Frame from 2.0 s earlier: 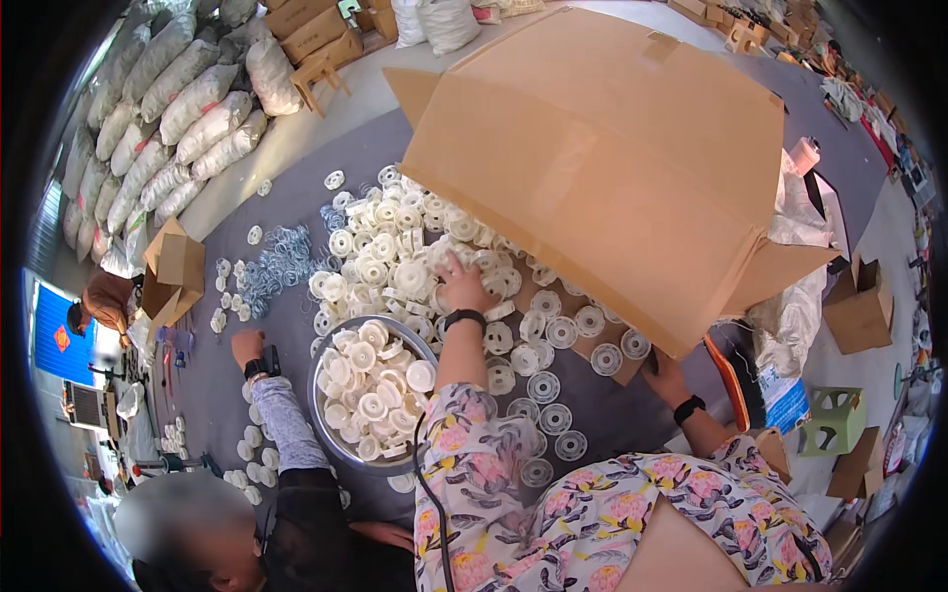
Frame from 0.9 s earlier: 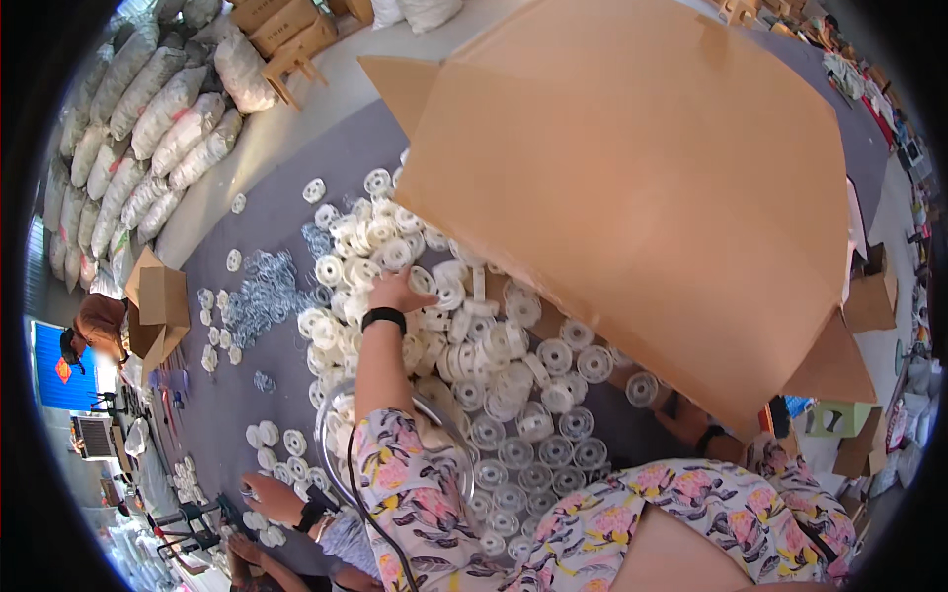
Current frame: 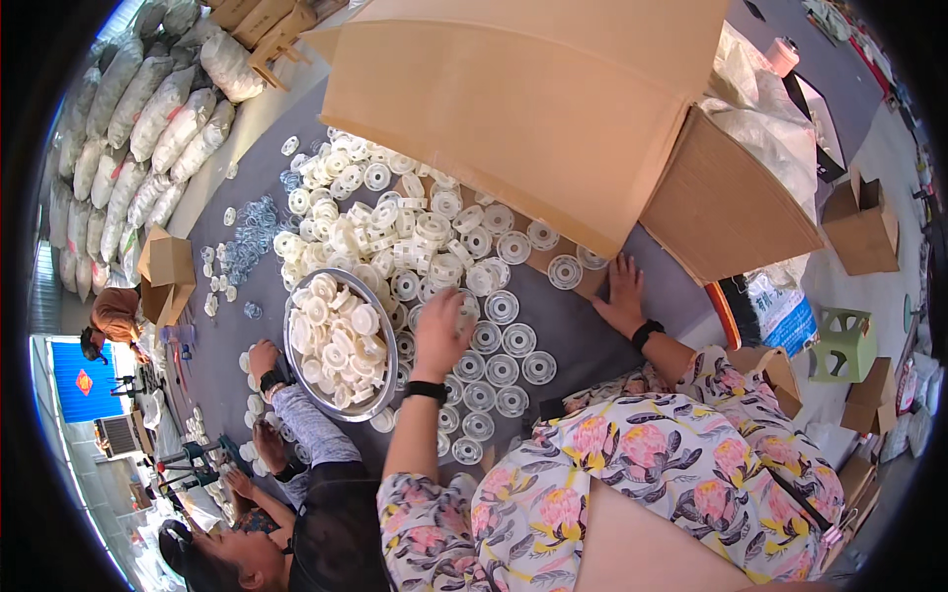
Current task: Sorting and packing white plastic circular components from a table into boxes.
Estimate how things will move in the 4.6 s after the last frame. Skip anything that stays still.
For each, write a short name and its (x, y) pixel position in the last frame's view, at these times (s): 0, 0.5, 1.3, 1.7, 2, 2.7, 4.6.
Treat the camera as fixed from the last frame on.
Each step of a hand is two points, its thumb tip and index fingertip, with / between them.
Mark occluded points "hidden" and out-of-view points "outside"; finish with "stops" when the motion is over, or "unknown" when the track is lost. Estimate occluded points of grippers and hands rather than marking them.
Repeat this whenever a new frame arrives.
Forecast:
white plastic disc: hidden hidden (601, 319) (603, 321) (600, 325) (605, 326) (617, 347)
white plastic disc: hidden hidden (512, 271) (575, 312) (584, 324) stops
white plastic disc: hidden hidden (462, 307) (462, 307) (462, 301) (547, 297) (561, 312)
left hand: (471, 321)/(461, 292) (496, 282)/(472, 258) (519, 283)/(497, 253) (563, 334)/(557, 308) (473, 310)/(448, 290) (547, 318)/(545, 303) (508, 285)/(496, 252)
right hand: (592, 298)/(616, 256) (594, 311)/(609, 276) (601, 326)/(606, 301) (594, 326)/(601, 299) (588, 339)/(592, 309) (593, 333)/(597, 304) (644, 289)/(639, 299)

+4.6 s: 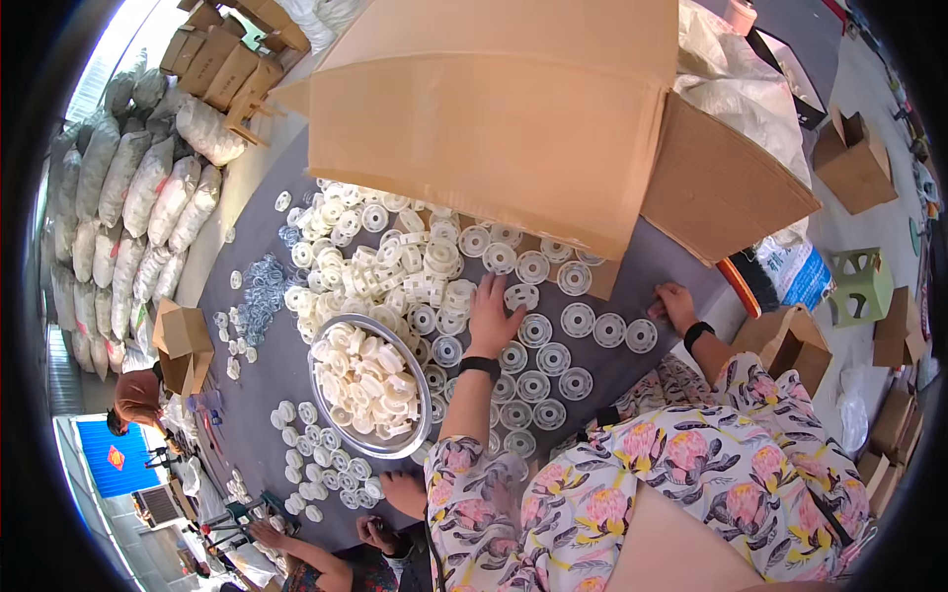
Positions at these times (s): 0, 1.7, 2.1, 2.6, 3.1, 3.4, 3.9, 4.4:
bunch of metal springs: hidden (316, 296) (433, 261) (589, 305) (590, 339) (607, 331) (597, 350) (588, 341)
left hand: (520, 307)/(503, 276) (305, 303)/(301, 303) (418, 268)/(420, 262) (584, 320)/(566, 304) (601, 353)/(574, 342) (614, 357)/(595, 340) (596, 363)/(569, 347) (561, 344)/(574, 348)
right hand: (658, 285)/(654, 296) (689, 277)/(685, 302) (644, 288)/(642, 304) (600, 286)/(585, 296) (599, 309)/(585, 319) (603, 299)/(588, 314) (595, 330)/(574, 332) (599, 346)/(583, 327)

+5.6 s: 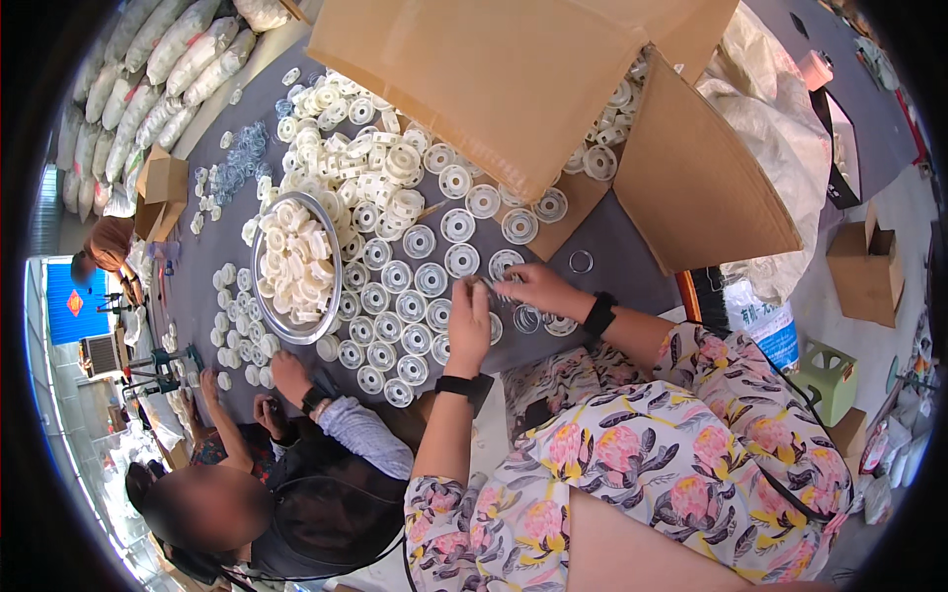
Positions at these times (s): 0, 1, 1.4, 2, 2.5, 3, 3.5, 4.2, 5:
bunch of metal springs: (512, 300) (507, 302) (529, 314) (502, 305) (514, 302) (507, 302) (508, 296) (518, 293) (526, 297)
left hand: (478, 281)/(484, 295) (476, 287)/(486, 310) (504, 304)/(481, 297) (444, 293)/(465, 307) (489, 292)/(481, 290) (490, 286)/(480, 269) (484, 283)/(479, 266) (491, 289)/(483, 273) (416, 351)/(372, 370)
right hand: (496, 286)/(503, 279) (497, 301)/(499, 284) (502, 300)/(505, 306) (496, 311)/(483, 289) (504, 272)/(493, 288) (503, 273)/(495, 284) (505, 270)/(495, 275) (509, 276)/(500, 270) (527, 274)/(511, 280)

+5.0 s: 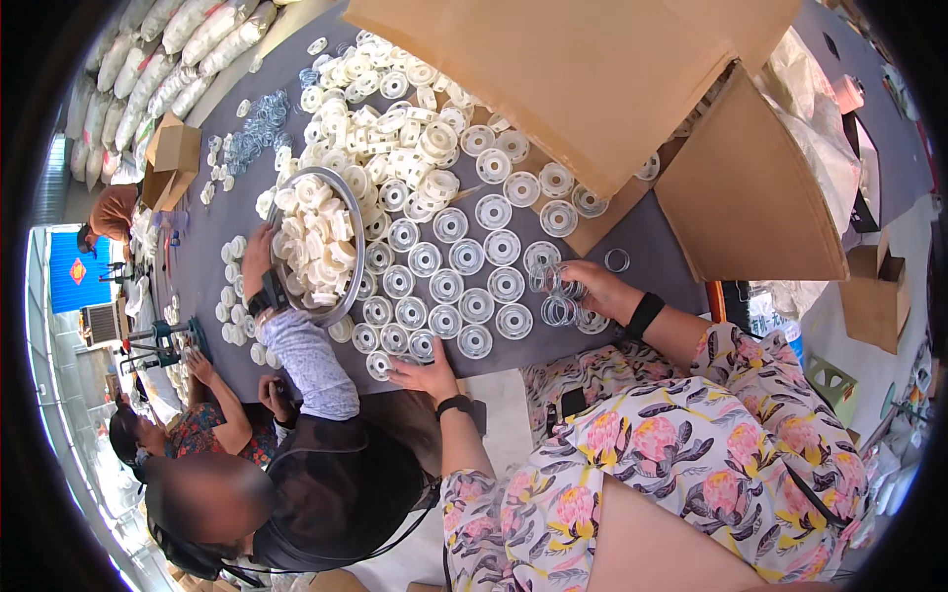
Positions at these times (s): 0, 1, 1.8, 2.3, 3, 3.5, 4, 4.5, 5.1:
bunch of metal springs: (560, 295) (541, 285) (560, 273) (590, 281) (575, 295) (587, 294) (588, 292) (561, 310) (526, 314)
left hand: (435, 340)/(387, 358) (499, 293)/(507, 297) (553, 267)/(542, 240) (495, 219)/(475, 213) (554, 274)/(553, 260) (513, 208)/(498, 196) (584, 274)/(579, 249) (526, 292)/(533, 289) (497, 313)/(512, 324)
right hand: (563, 272)/(546, 276) (538, 301)/(526, 271) (570, 259)/(557, 254) (584, 243)/(577, 250) (564, 265)/(554, 271) (573, 265)/(569, 259) (584, 247)/(571, 252) (546, 291)/(541, 294) (523, 325)/(514, 290)

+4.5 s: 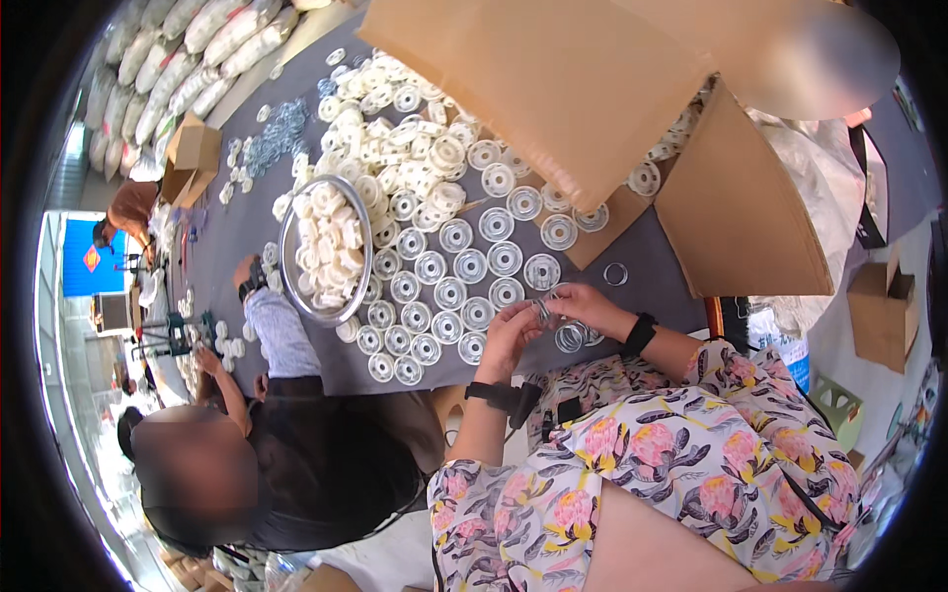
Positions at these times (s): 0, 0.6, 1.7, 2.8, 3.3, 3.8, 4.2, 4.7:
bunch of metal springs: (563, 326) (527, 329) (552, 319) (634, 312) (628, 310) (617, 313) (591, 314) (573, 312)
white plastic disc: (588, 332) (588, 332) (588, 332) (588, 332) (614, 317) (583, 321) stops
left hand: (529, 307)/(536, 304) (499, 326)/(513, 338) (387, 371)/(365, 373) (545, 260)/(538, 237) (605, 341)/(611, 309) (620, 338)/(614, 302) (605, 324)/(598, 295) (572, 325)/(558, 308)
right hand: (548, 306)/(543, 309) (523, 339)/(516, 305) (533, 302)/(537, 289) (631, 281)/(633, 283) (617, 307)/(630, 295) (612, 295)/(617, 285) (596, 291)/(589, 297) (578, 305)/(576, 315)

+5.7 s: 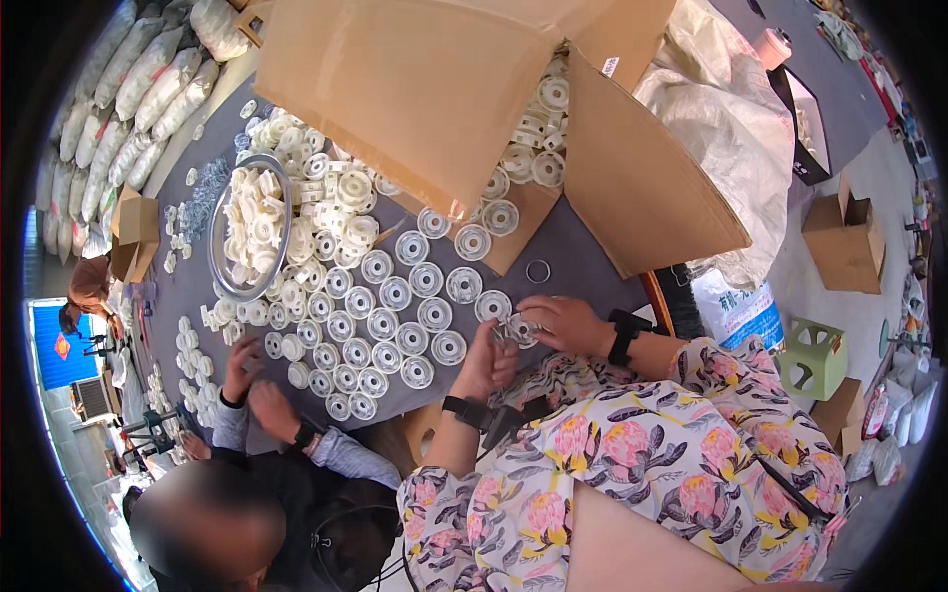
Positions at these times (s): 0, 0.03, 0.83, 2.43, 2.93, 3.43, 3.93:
bunch of metal springs: (512, 330) (512, 330) (515, 310) (541, 344) stops
white plastic disc: (523, 332) (523, 332) (523, 332) (560, 313) (522, 324) (463, 334) (477, 330)
left hand: (493, 318)/(504, 343) (495, 321)/(504, 348) (495, 320)/(504, 330) (540, 360)/(535, 333) (503, 368)/(485, 347) (445, 366)/(421, 357) (486, 381)/(462, 365)
right hand: (535, 335)/(521, 317) (535, 335)/(521, 317) (522, 325)/(516, 289) (580, 335)/(559, 280) (518, 347)/(498, 296) (456, 353)/(443, 295) (481, 295)/(474, 247)

